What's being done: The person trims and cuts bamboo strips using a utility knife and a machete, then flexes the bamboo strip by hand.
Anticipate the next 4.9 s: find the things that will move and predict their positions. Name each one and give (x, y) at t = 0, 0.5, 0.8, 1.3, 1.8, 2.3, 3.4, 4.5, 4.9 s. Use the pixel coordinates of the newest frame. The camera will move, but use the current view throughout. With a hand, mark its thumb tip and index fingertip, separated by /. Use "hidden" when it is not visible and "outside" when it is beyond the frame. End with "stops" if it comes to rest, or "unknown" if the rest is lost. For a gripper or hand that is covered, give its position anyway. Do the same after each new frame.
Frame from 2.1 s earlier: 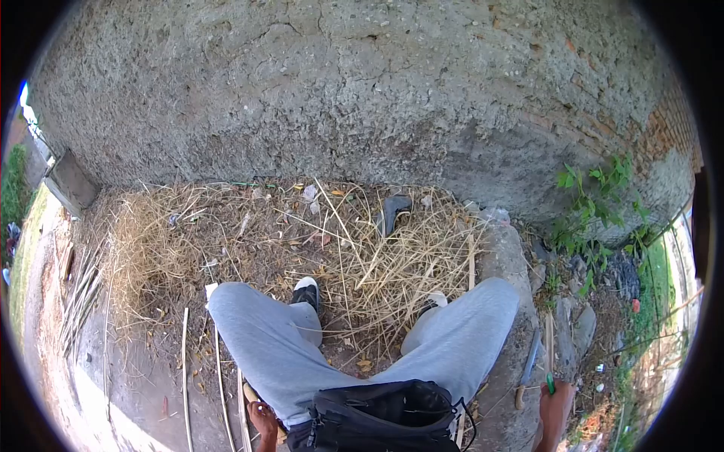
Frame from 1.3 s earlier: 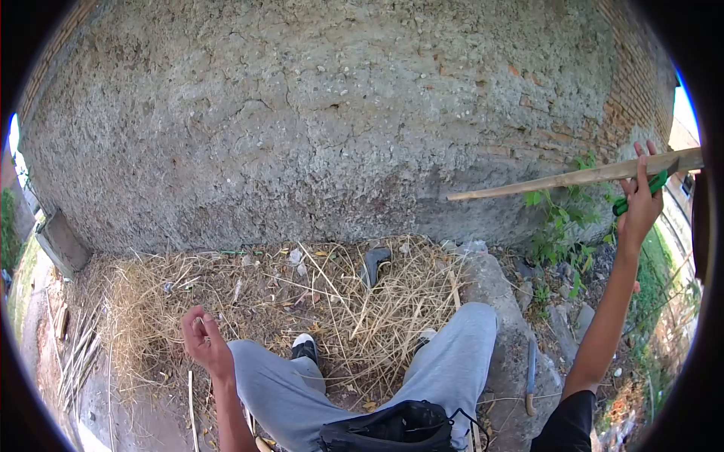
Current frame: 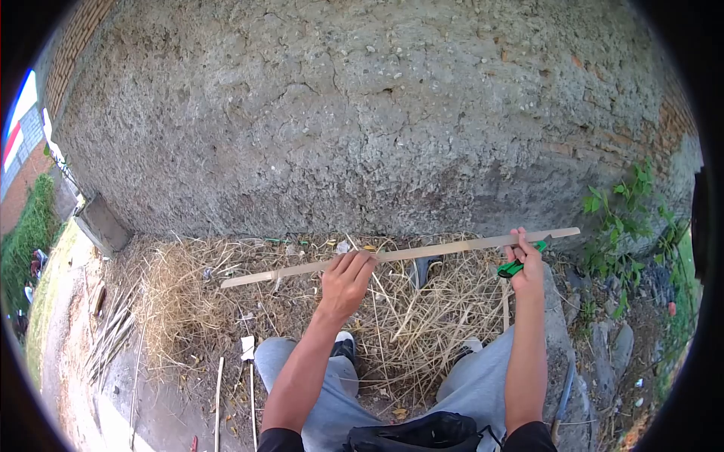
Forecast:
shorter bamboo strip: (402, 254) (410, 257) (420, 265) (429, 267) (425, 269) (426, 270) (318, 259) (171, 401) (178, 417)
green utility knife: (524, 259) (527, 255) (527, 256) (527, 258) (524, 259) (524, 261) (572, 292) hidden hidden
left hand: (369, 268)/(372, 261) (364, 267)/(357, 260) (371, 278)/(363, 279) (380, 286)/(367, 276) (377, 287)/(363, 282) (376, 284)/(362, 280) (261, 307)/(246, 296) (235, 442)/(227, 443) (296, 435)/(296, 433)
right hand: (524, 232)/(519, 229) (528, 231)/(527, 225) (530, 231)/(528, 224) (529, 233)/(527, 227) (525, 235)/(522, 232) (524, 238)/(523, 235) (575, 267)/(572, 266) outside (519, 451)/(528, 450)

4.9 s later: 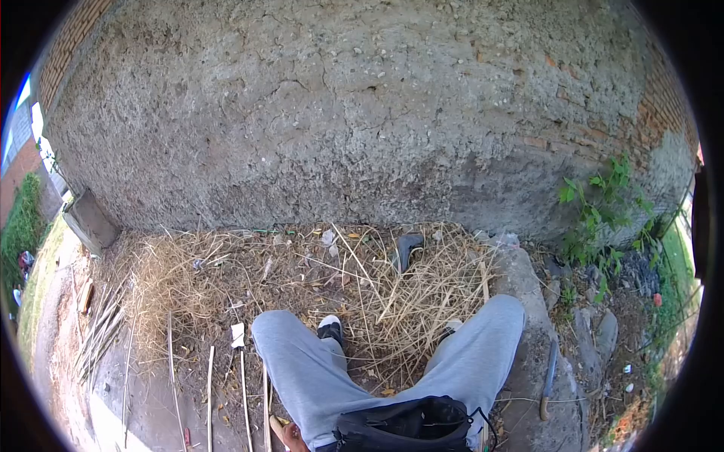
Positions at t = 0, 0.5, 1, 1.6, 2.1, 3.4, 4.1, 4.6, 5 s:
longer bamboo strip: hidden hidden (541, 386) (561, 279) (471, 224) (402, 234) (368, 233) (397, 232) (396, 238)
green utility knife: hidden hidden hidden (585, 358) (542, 276) (455, 243) (477, 257) (489, 247) (490, 250)
left hand: (288, 416)/(289, 415) (304, 430)/(299, 426) (296, 421)/(295, 418) (240, 337)/(238, 329) (322, 229)/(306, 209) (247, 222)/(254, 224) (221, 237)/(226, 237) (237, 229)/(244, 230) (243, 233)/(246, 232)
right hand: (510, 425)/(518, 425) (517, 429)/(525, 428) (524, 436)/(531, 436) (579, 354)/(584, 356) (542, 272)/(542, 260) (444, 229)/(453, 224) (474, 232)/(471, 236) (490, 225)/(486, 227) (486, 231)/(486, 227)

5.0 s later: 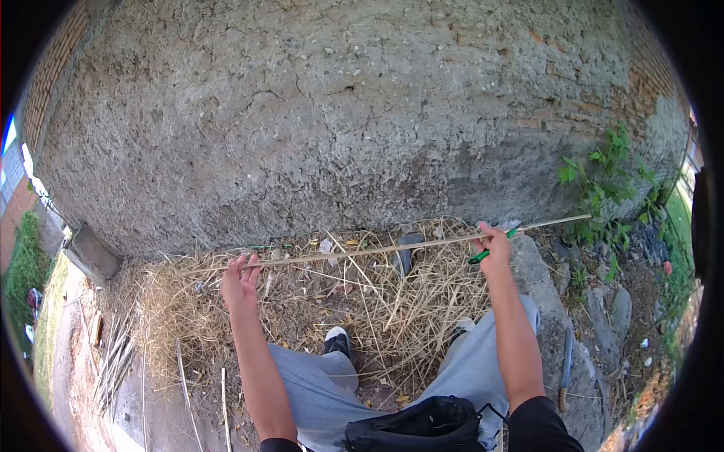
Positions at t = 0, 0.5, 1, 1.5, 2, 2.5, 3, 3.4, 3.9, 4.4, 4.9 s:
longer bamboo strip: (390, 249) (392, 249) (393, 250) (393, 251) (394, 252) (401, 244) (391, 258) (382, 253) (371, 254) (364, 268) (380, 316)
green utility knife: (493, 247) (496, 245) (502, 248) (502, 249) (504, 247) (500, 239) (484, 232) (477, 232) (471, 235) (468, 232) (453, 245)
left hand: (231, 260)/(234, 258) (234, 264)/(232, 259) (237, 261)/(237, 258) (244, 265)/(238, 257) (246, 265)/(239, 256) (303, 262)/(278, 242) (368, 276)/(363, 256) (361, 268)/(360, 256) (350, 266)/(348, 258) (360, 279)/(345, 276) (357, 334)/(363, 356)
right hand: (487, 228)/(486, 223) (490, 220)/(496, 221) (496, 225)/(502, 225) (498, 227)/(503, 224) (502, 231)/(503, 224) (499, 225)/(504, 212) (478, 222)/(479, 203) (472, 221)/(472, 206) (461, 220)/(458, 212) (454, 220)/(453, 210) (444, 243)/(447, 246)

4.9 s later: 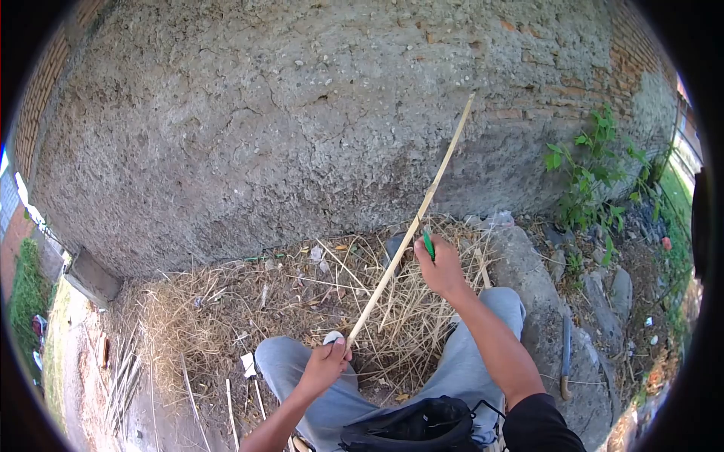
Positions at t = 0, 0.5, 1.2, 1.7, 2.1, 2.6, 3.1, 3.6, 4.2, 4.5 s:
longer bamboo strip: (362, 320) (362, 329) (365, 334) (347, 326) (339, 315) (336, 315) (365, 294) (358, 321) (352, 332) (312, 351)
green utility knife: (429, 245) (416, 284) (424, 269) (412, 277) (411, 272) (403, 274) (399, 269) (397, 289) (384, 298) (504, 235)
left hand: (341, 338)/(349, 359) (342, 355)/(348, 370) (316, 407)/(317, 413) (283, 396)/(286, 398) (199, 387)/(210, 392) (331, 343)/(292, 314) (369, 308)/(353, 328) (354, 346)/(342, 366) (347, 356)/(337, 375) (312, 371)/(303, 384)
right hand: (419, 244)/(423, 247) (402, 287)/(412, 287) (399, 268)/(400, 273) (388, 262)/(388, 266) (390, 257)/(389, 265) (380, 266)/(379, 269) (376, 279)/(386, 282) (401, 295)/(408, 292) (389, 303)/(395, 298) (482, 240)/(493, 238)

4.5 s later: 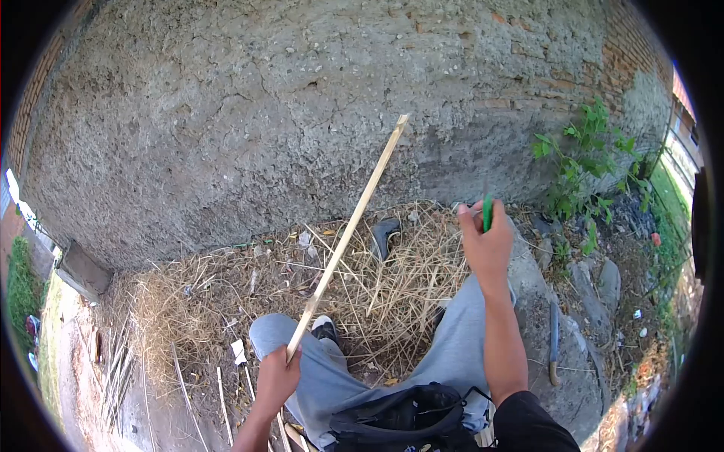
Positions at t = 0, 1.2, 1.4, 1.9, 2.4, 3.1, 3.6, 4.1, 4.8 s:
longer bamboo strip: (301, 330) (284, 341) (290, 347) (304, 347) (338, 326) (329, 333) (335, 327) stops
green utility knife: (488, 214) (538, 331) stops
machete with wooden handle: (554, 341) (554, 341) (553, 335) (561, 334) (389, 268) (338, 298) (335, 304) (342, 294) (366, 258)
left hand: (301, 350)/(293, 364) (268, 367)/(261, 372) (283, 370)/(276, 377) (299, 366)/(290, 376) (334, 350)/(324, 367) (325, 365)/(315, 378) (321, 348)/(325, 362) (315, 354)/(321, 370) (318, 368)/(324, 387)
right hand: (467, 218)/(477, 217) (551, 334)/(556, 327) (551, 363)/(559, 359) (564, 355)/(569, 356) (440, 303)/(436, 310) (396, 300)/(394, 288) (393, 310)/(398, 304) (399, 303)/(400, 298) (418, 276)/(420, 270)

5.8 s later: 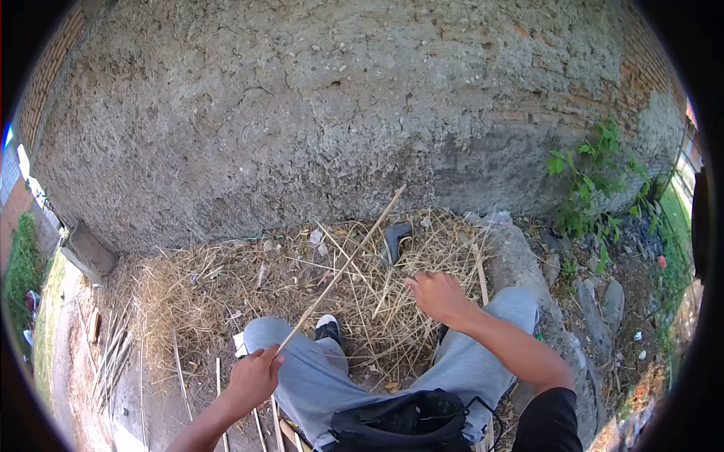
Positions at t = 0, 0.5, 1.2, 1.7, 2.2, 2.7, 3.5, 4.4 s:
longer bamboo strip: (292, 334) (211, 301) (215, 231) (246, 284) (212, 274) (277, 137) (324, 132) (248, 170)
machete with wooden handle: (379, 277) (389, 242) (375, 240) (412, 209) (372, 255) (383, 208) (384, 200) (377, 219)
left hand: (283, 360)/(279, 349) (275, 285)/(270, 281) (306, 257)/(306, 249) (314, 271)/(304, 267) (295, 272)/(293, 265) (357, 234)/(357, 225) (364, 165)/(341, 157) (281, 197)/(298, 205)
right hand: (410, 282)/(422, 285) (409, 268)/(419, 282) (390, 269)/(400, 277) (415, 239)/(418, 251) (388, 276)/(399, 286) (373, 261)/(385, 248) (378, 244)/(387, 242) (378, 247)/(385, 256)

